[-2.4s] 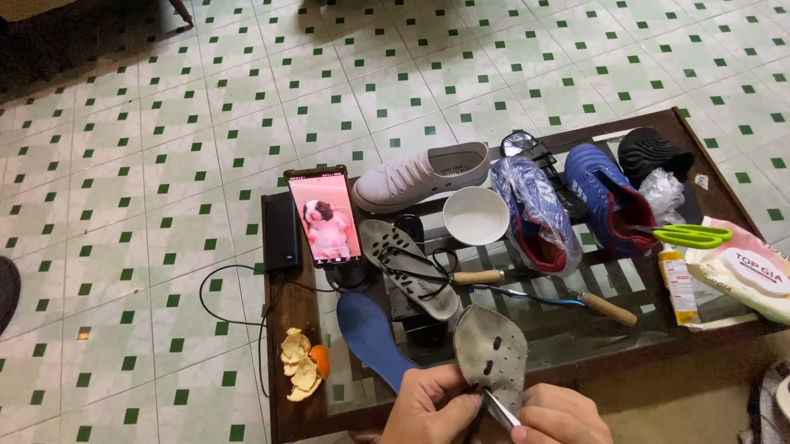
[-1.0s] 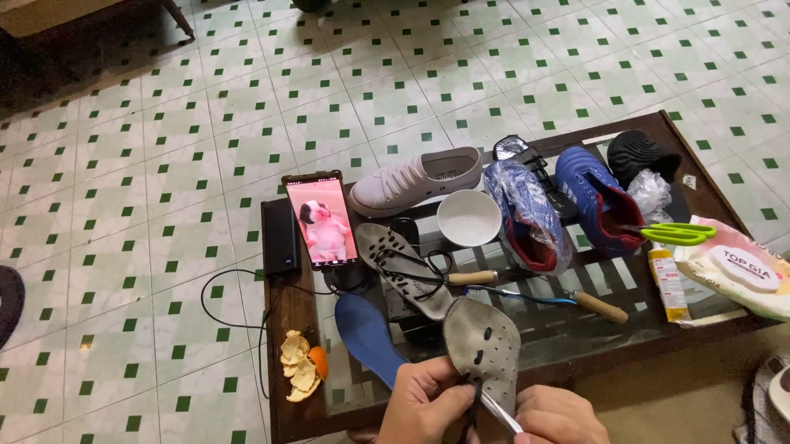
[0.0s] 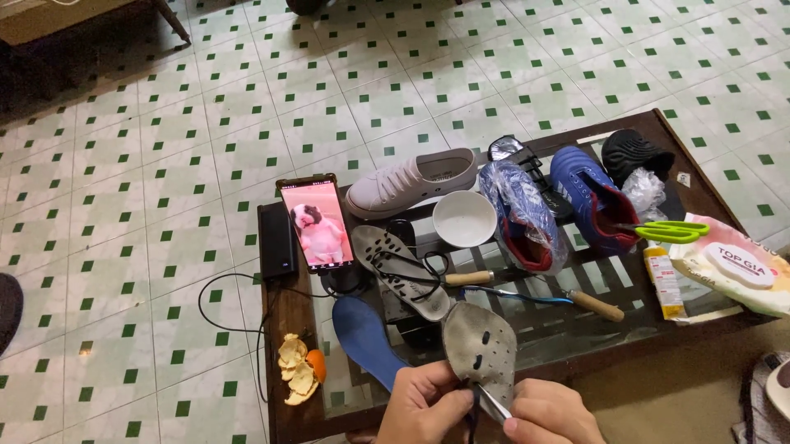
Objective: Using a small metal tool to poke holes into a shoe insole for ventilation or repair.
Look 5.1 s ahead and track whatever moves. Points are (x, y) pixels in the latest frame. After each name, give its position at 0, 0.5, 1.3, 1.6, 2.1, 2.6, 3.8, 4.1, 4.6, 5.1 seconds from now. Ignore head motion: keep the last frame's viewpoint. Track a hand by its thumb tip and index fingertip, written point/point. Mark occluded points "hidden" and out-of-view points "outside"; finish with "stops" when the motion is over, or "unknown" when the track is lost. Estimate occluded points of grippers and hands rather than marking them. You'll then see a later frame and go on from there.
metal tweezers: (497, 405) (497, 411) (497, 414) (498, 411) (497, 412) (500, 407) (501, 414) (500, 410) (547, 397) (540, 348)
left hand: (466, 399)/(489, 381) (465, 399)/(489, 380) (465, 400)/(491, 379) (468, 401)/(491, 382) (466, 401)/(492, 380) (468, 402)/(493, 379) (472, 403)/(495, 382) (470, 402)/(493, 387) (463, 398)/(485, 383) (428, 368)/(446, 331)
right hand: (502, 434)/(508, 426) (505, 434)/(512, 432) (503, 438)/(508, 428) (504, 433)/(513, 432) (505, 434)/(513, 430) (503, 435)/(508, 429) (508, 441)/(514, 435) (508, 437)/(515, 434) (571, 414)/(541, 402) (530, 345)/(512, 371)

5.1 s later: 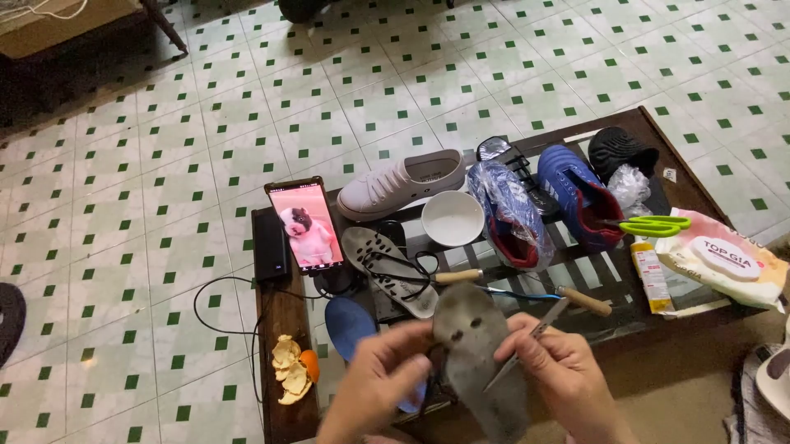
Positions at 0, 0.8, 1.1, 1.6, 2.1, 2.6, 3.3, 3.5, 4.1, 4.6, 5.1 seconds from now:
grey perforated sandal sole with black laces: (479, 358) (494, 340) (494, 338) (484, 351) (485, 353) (485, 352) (486, 349) (484, 349) (482, 355) (477, 346) (482, 353)
left hand: (419, 364)/(436, 328) (324, 271)/(294, 235) (320, 278)/(280, 249) (431, 346)/(434, 310) (378, 304)/(369, 270) (339, 268)/(309, 246) (364, 290)/(358, 269) (425, 324)/(429, 306) (450, 366)/(469, 360) (449, 362)/(466, 352) (341, 299)/(321, 268)
right hand: (519, 340)/(501, 366) (533, 329)/(508, 345) (534, 329)/(508, 345) (527, 337)/(506, 357) (529, 338)/(507, 359) (525, 336)/(503, 357) (526, 334)/(504, 356) (526, 335)/(504, 355) (527, 336)/(508, 358) (533, 334)/(507, 353) (523, 336)/(503, 358)

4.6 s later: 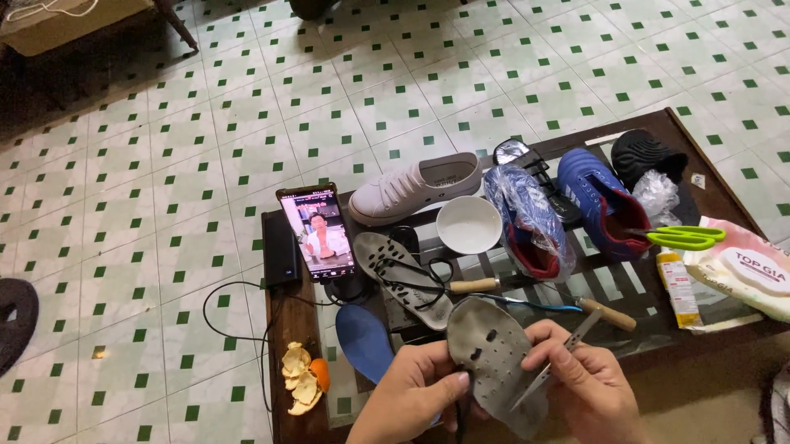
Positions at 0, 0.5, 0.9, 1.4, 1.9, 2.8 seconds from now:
left hand: (466, 383)/(483, 372) (352, 309)/(332, 277) (344, 295)/(323, 258) (405, 329)/(408, 298) (461, 378)/(475, 376) (350, 287)/(323, 264)

